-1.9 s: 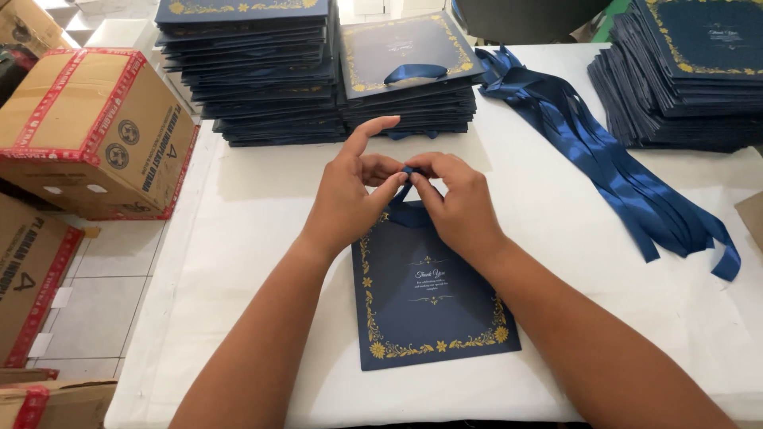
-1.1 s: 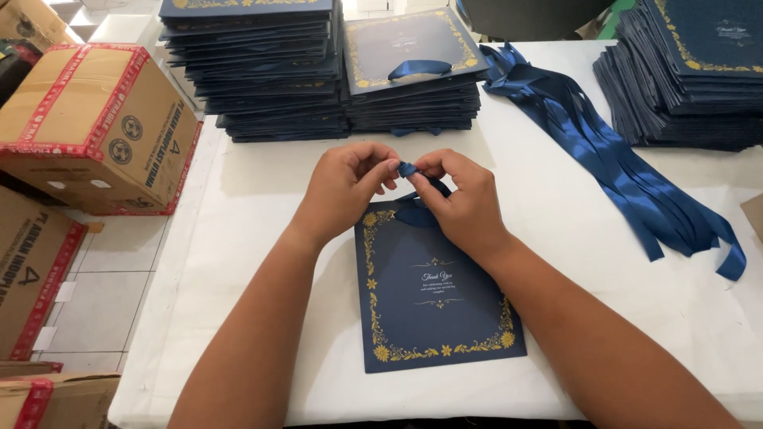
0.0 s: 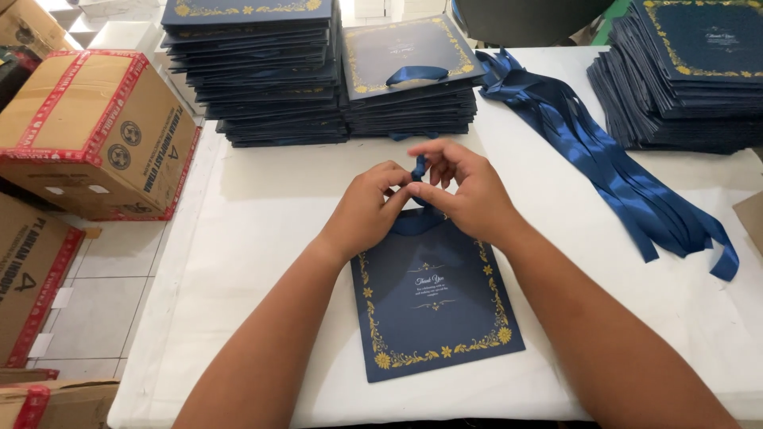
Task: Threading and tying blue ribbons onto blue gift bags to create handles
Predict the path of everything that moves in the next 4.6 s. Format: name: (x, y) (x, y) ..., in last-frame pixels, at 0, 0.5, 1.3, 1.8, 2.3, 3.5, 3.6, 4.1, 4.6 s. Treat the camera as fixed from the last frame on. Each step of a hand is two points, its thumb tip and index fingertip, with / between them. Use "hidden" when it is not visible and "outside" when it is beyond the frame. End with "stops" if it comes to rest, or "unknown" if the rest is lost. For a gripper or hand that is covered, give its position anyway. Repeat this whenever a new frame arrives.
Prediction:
navy gift bag with gold border: (433, 292) (433, 292) (433, 292) (433, 292) (433, 292) (433, 292) (433, 292) (433, 292) (495, 331)
blue satin ribbon: (418, 203) (419, 204) (422, 207) (417, 207) (418, 214) (421, 215) (422, 216) (419, 212) (626, 280)
left hand: (414, 187)/(416, 195) (416, 192)/(420, 199) (416, 199)/(424, 202) (420, 186)/(423, 187) (419, 195)/(421, 202) (420, 201)/(425, 208) (421, 201)/(426, 210) (425, 194)/(431, 196) (400, 375)/(433, 362)
right hand: (411, 189)/(413, 151) (430, 164)/(427, 167) (427, 184)/(431, 177) (430, 164)/(424, 171) (414, 199)/(415, 165) (417, 197)/(423, 170) (422, 195)/(423, 185) (434, 182)/(436, 181) (638, 216)/(727, 160)

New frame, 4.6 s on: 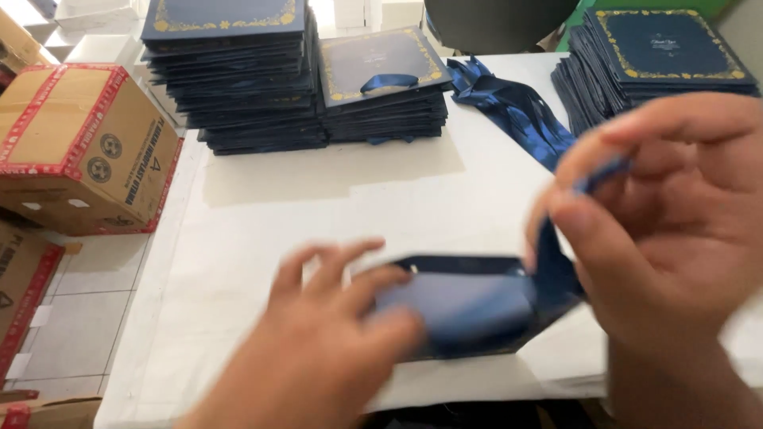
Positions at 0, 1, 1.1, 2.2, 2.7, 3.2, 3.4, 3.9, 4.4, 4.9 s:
navy gift bag with gold border: (459, 307) (473, 387) (472, 387) (445, 268) (461, 207) (422, 269) (413, 287) stops
blue satin ribbon: (553, 244) (493, 364) (487, 345) (412, 214) hidden hidden hidden hidden hidden hidden
left hand: (372, 350)/(401, 336) outside outside (357, 215)/(309, 157) (366, 195)/(377, 178) (384, 223)/(365, 179) (445, 280)/(431, 221) (449, 291)/(443, 229) (444, 277)/(446, 227) (427, 267)/(435, 240)
right hand: (558, 189)/(622, 138) outside/(521, 413) outside/(532, 359) (523, 285)/(516, 269) (476, 274)/(471, 260) (455, 265)/(484, 224) (453, 286)/(472, 245) (566, 138)/(567, 144) (564, 140)/(569, 145) (434, 286)/(417, 241)

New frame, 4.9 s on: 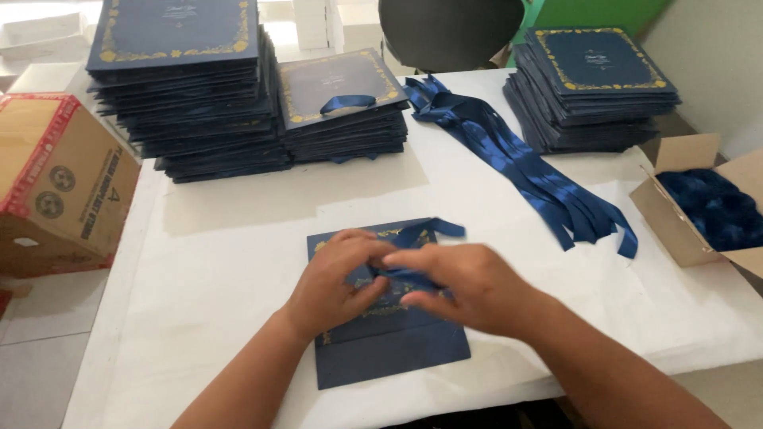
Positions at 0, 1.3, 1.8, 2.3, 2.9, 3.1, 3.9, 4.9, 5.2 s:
navy gift bag with gold border: (387, 304) (387, 304) (387, 304) (387, 304) (387, 304) (387, 304) (387, 304) (373, 350) (377, 352)
blue satin ribbon: (417, 244) (483, 239) (484, 243) stops
left hand: (395, 278)/(401, 250) (369, 237)/(364, 220) (363, 234)/(365, 227) (365, 251)/(371, 241) (368, 253)/(373, 242) (368, 249)/(370, 240) (372, 237)/(363, 207) (351, 279)/(355, 272) (363, 283)/(359, 271)
right hand: (402, 296)/(381, 253) (374, 231)/(375, 238) (378, 241)/(376, 238) (379, 241)/(376, 245) (374, 238)/(369, 248) (374, 244)/(373, 244) (381, 235)/(378, 235) (376, 269)/(384, 274) (375, 270)/(381, 274)

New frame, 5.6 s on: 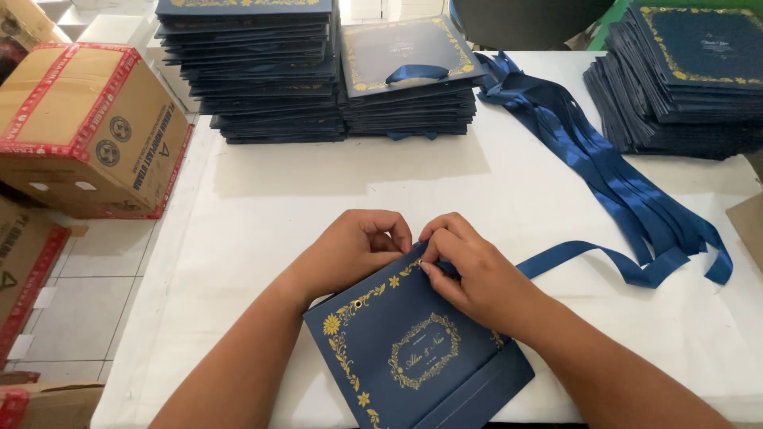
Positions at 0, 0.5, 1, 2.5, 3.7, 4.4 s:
navy gift bag with gold border: (421, 349) (422, 349) (420, 339) (444, 332) (487, 317) (487, 317)
blue satin ribbon: (554, 255) (558, 256) (540, 265) (340, 205) (442, 225) (463, 231)
left hand: (409, 265)/(409, 256) (405, 274)/(419, 259) (379, 214)/(377, 209) (216, 144)/(260, 141) (415, 219)/(426, 192) (421, 224)/(426, 214)
right hand: (425, 261)/(431, 263) (423, 263)/(429, 266) (419, 278)/(431, 255) (446, 268)/(439, 229) (464, 219)/(447, 204) (441, 233)/(437, 219)

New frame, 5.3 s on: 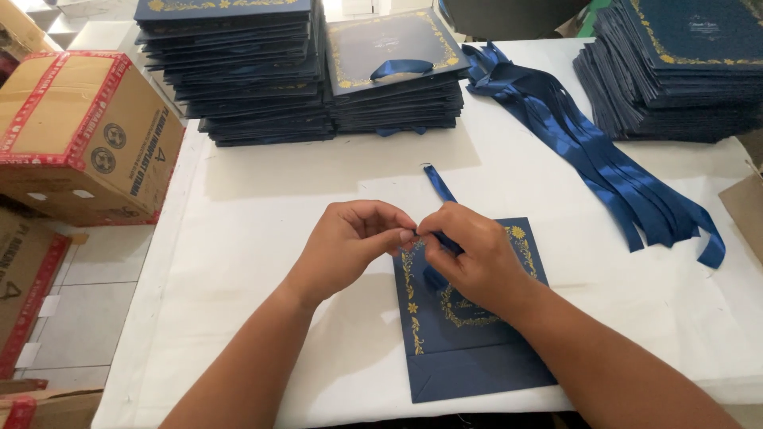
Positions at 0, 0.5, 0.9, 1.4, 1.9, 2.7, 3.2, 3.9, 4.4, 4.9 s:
navy gift bag with gold border: (473, 307) (473, 307) (473, 307) (473, 307) (473, 307) (463, 326) (460, 326) (455, 321) (453, 324) (434, 325)
blue satin ribbon: (446, 238) (445, 242) (448, 236) (448, 235) (448, 247) (447, 312) (448, 316) (440, 319) (439, 322) (418, 274)
left hand: (412, 238)/(418, 228) (412, 238)/(415, 214) (406, 227)/(413, 210) (405, 230)/(417, 223) (410, 253)/(404, 226) (411, 259)/(405, 252) (399, 240)/(406, 249) (394, 285)/(402, 272) (397, 282)/(404, 272) (352, 191)/(339, 195)
right hand: (424, 229)/(416, 233) (416, 238)/(421, 236) (420, 224)/(420, 224) (419, 223)/(419, 224) (432, 214)/(432, 217) (425, 255)/(432, 260) (419, 260)/(426, 262) (414, 282)/(418, 286) (411, 286)/(415, 283) (435, 215)/(433, 209)

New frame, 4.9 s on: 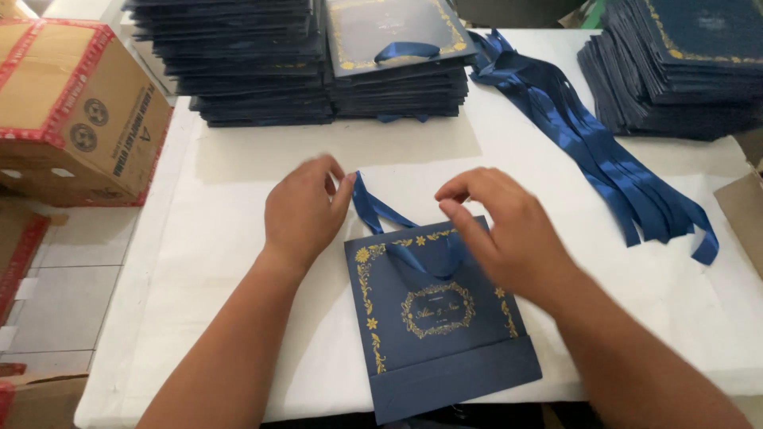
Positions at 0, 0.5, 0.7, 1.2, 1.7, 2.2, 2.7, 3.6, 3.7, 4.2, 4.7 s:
blue satin ribbon: (420, 265) (418, 280) (415, 252) (413, 247) (412, 244) (409, 244) (412, 239) (405, 200) (407, 199) (412, 196) (414, 201)
left hand: (355, 178)/(341, 182) (370, 220)/(359, 230) (356, 201)/(351, 207) (376, 208)/(343, 222) (360, 202)/(354, 195) (359, 200)/(351, 190) (374, 161)/(366, 162) (390, 157)/(395, 147) (395, 155)/(397, 149) (396, 150)/(393, 148) (392, 163)/(397, 145)
right hand: (444, 205)/(441, 199) (412, 203)/(421, 208) (440, 157)/(442, 171) (425, 193)/(462, 211) (425, 206)/(432, 214) (429, 198)/(437, 208) (405, 170)/(411, 164) (399, 165)/(404, 153) (399, 165)/(406, 154) (395, 153)/(391, 158) (400, 165)/(399, 166)

